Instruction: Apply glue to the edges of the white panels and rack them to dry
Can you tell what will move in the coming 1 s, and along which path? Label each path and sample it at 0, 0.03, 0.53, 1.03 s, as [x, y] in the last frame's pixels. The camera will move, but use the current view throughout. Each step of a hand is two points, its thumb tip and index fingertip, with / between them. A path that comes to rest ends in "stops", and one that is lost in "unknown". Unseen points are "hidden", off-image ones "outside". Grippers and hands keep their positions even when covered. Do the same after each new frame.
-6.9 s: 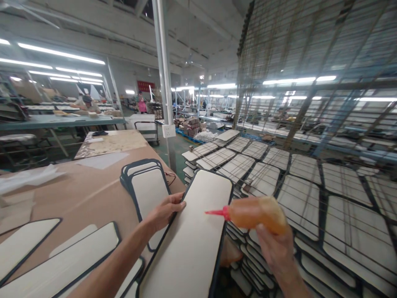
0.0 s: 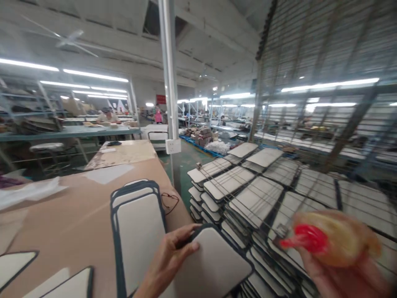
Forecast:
amber glue bottle with red nozzle: [335, 237] [335, 237] outside outside
white panel with dark border: [205, 269] [207, 272] [196, 296] outside
left hand: [200, 241]/[204, 231] [206, 244]/[211, 236] outside outside

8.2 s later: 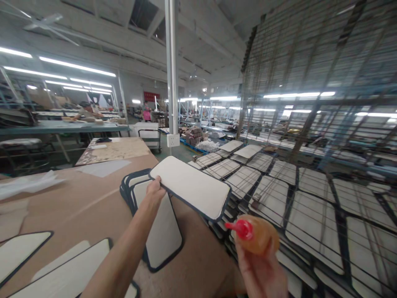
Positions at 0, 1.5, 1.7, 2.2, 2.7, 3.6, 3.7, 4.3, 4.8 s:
amber glue bottle with red nozzle: [256, 235] [241, 230] [238, 241] [240, 245] [255, 235] [281, 206] [285, 209] [294, 214] [291, 217]
white panel with dark border: [190, 187] [218, 231] [218, 231] [218, 231] [198, 233] [217, 291] outside [201, 273] [197, 254]
left hand: [157, 172]/[159, 172] [151, 270]/[142, 245] [180, 235]/[174, 216] [195, 227]/[188, 216] [184, 224]/[183, 213] [164, 255]/[175, 232] [163, 256]/[175, 229] [161, 244]/[170, 221] [173, 228]/[176, 209]
right hand: [266, 244]/[255, 229] [252, 230]/[240, 221] [248, 237]/[237, 229] [249, 241]/[236, 236] [262, 233]/[248, 224] [294, 208]/[276, 190] [299, 212]/[280, 191] [303, 218]/[299, 193] [290, 221]/[296, 199]

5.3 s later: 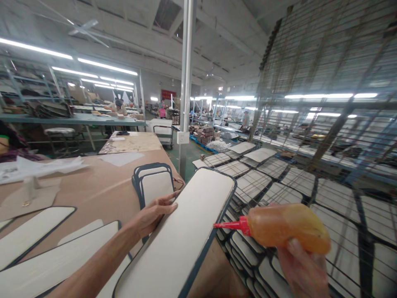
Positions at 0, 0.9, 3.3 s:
amber glue bottle with red nozzle: [285, 228] hidden [322, 220]
white panel with dark border: [180, 240] [172, 225] [262, 229]
left hand: [180, 207]/[183, 193] [181, 188]/[182, 178] [233, 203]/[233, 184]

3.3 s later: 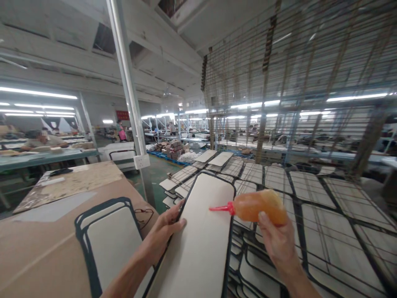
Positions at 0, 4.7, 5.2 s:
white panel with dark border: [115, 248] [128, 257] [119, 251]
left hand: [188, 220]/[190, 199] [110, 233]/[100, 221] [100, 232]/[98, 221]

